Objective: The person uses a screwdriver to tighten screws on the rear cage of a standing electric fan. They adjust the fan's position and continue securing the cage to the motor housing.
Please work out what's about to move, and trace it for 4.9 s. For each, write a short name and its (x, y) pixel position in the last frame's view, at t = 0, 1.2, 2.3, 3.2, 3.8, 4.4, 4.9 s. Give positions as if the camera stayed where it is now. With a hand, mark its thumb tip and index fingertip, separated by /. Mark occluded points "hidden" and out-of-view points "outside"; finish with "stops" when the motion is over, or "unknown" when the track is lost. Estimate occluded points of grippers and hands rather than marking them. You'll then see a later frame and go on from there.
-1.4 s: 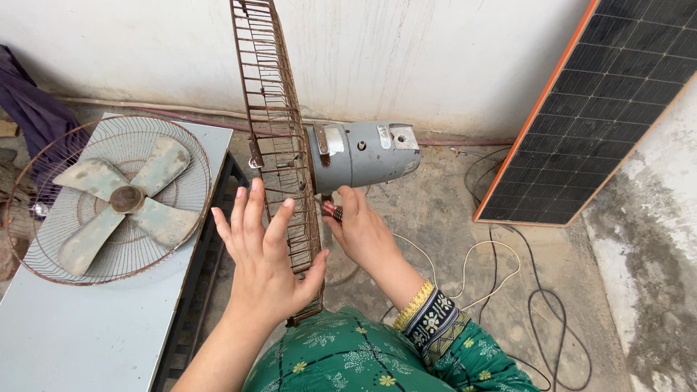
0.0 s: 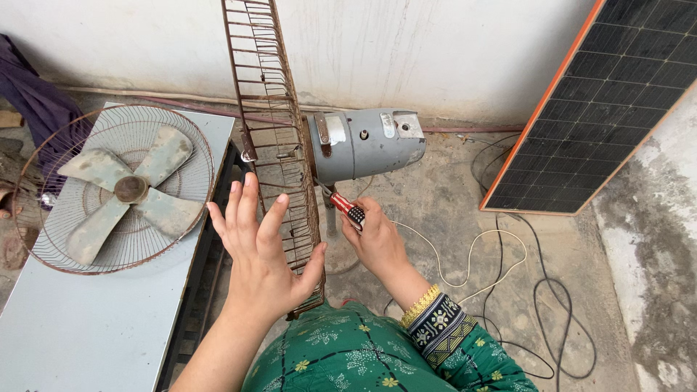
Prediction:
right hand: (342, 221)/(362, 200) (337, 225)/(352, 204) (336, 221)/(351, 202) (334, 224)/(348, 209) (329, 223)/(346, 208) (329, 223)/(338, 206) (338, 219)/(355, 204)

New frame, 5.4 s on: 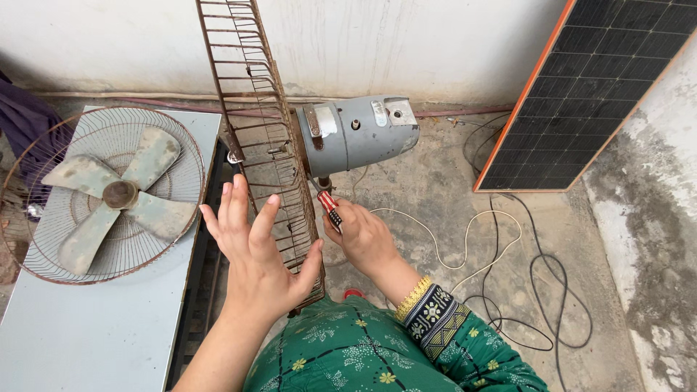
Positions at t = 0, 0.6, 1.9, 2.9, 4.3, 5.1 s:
red flag-patterned screwdriver: (328, 204) (325, 200) (321, 194) (344, 194) (318, 193) (331, 187)
right hand: (325, 221)/(340, 207) (322, 216)/(335, 200) (321, 206)/(324, 182) (344, 208)/(362, 182) (317, 213)/(326, 188) (321, 186)/(344, 166)

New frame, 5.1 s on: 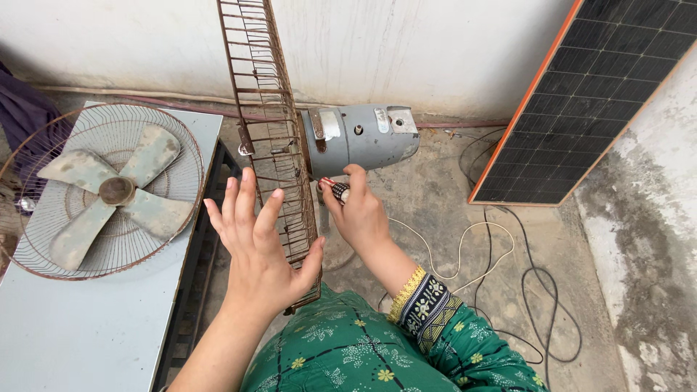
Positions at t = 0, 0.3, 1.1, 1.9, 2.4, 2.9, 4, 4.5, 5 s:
right hand: (324, 188)/(348, 170) (324, 199)/(337, 180) (325, 198)/(337, 184) (336, 213)/(353, 194) (333, 207)/(353, 191) (332, 206)/(351, 190) (325, 204)/(338, 191) (322, 204)/(335, 188) (327, 216)/(333, 192)

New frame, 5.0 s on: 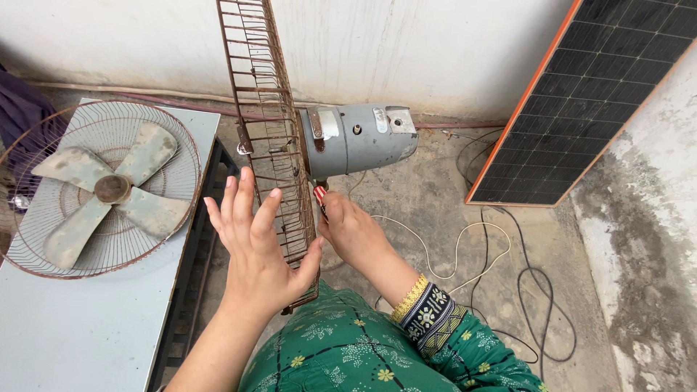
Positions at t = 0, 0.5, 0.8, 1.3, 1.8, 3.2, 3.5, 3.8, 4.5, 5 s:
left hand: (319, 240)/(275, 191) (300, 237)/(261, 198) (299, 238)/(260, 203) (290, 240)/(257, 205) (292, 242)/(264, 202) (292, 239)/(264, 202) (290, 238)/(264, 206) (289, 239)/(263, 207) (289, 240)/(252, 204) (285, 243)/(255, 208)
right hand: (322, 221)/(329, 197) (316, 221)/(329, 199) (316, 221)/(332, 202) (327, 211)/(349, 191) (324, 223)/(339, 199) (319, 225)/(325, 204) (319, 223)/(330, 207) (318, 222)/(331, 206) (316, 230)/(322, 209) (315, 221)/(329, 205)

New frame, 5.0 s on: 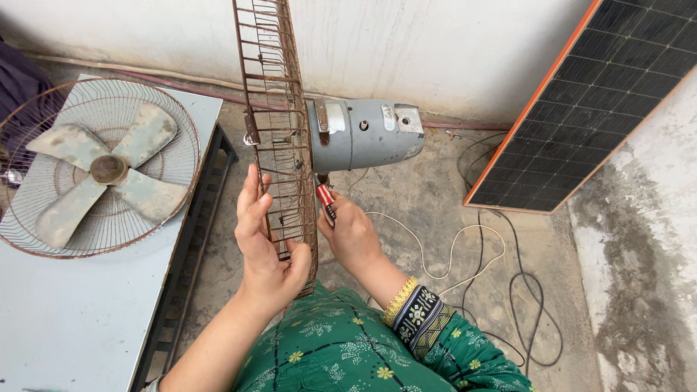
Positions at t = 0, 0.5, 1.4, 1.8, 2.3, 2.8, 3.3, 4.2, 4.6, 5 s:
red flag-patterned screwdriver: (325, 197) (335, 195) (382, 203) (403, 180) (260, 235) outside outside outside (38, 316) (65, 301)
standing fan's rusty rear wire cage: (280, 133) (281, 139) (287, 160) (289, 186) (344, 93) stops
small dark screw: hidden hidden hidden outside outside outside outside outside outside (33, 353)
left hand: (291, 235)/(266, 197) (291, 235)/(264, 197) (298, 253)/(260, 216) (298, 296)/(236, 276) (195, 364)/(93, 371) outside outside outside (55, 367)/(42, 367) (70, 351)/(58, 349)
right hand: (320, 215)/(336, 201) (331, 204)/(353, 199) (379, 217)/(410, 207) (409, 213)/(465, 206) (321, 247)/(317, 232) outside/(0, 360) outside outside (32, 333)/(43, 313) (60, 317)/(68, 300)

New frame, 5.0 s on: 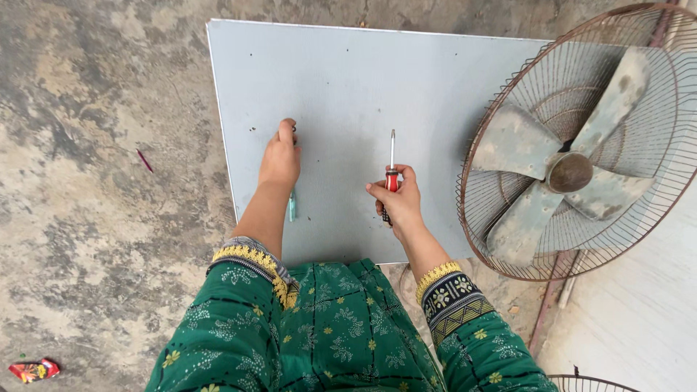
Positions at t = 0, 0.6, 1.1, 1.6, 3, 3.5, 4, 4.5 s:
red flag-patterned screwdriver: (392, 180) (348, 116) (335, 77) (330, 70) outside outside outside outside
small dark screw: (295, 139) (297, 111) (291, 110) (288, 111) outside hidden outside outside
small dark washer: (294, 128) (294, 128) (294, 128) (323, 83) outside outside outside outside
left hand: (294, 150)/(291, 125) (292, 120)/(280, 95) (289, 121)/(269, 101) (286, 121)/(267, 101) outside outside outside outside
right hand: (369, 187)/(389, 169) (335, 130)/(349, 111) (327, 91)/(343, 58) (326, 85)/(339, 57) outside outside outside outside

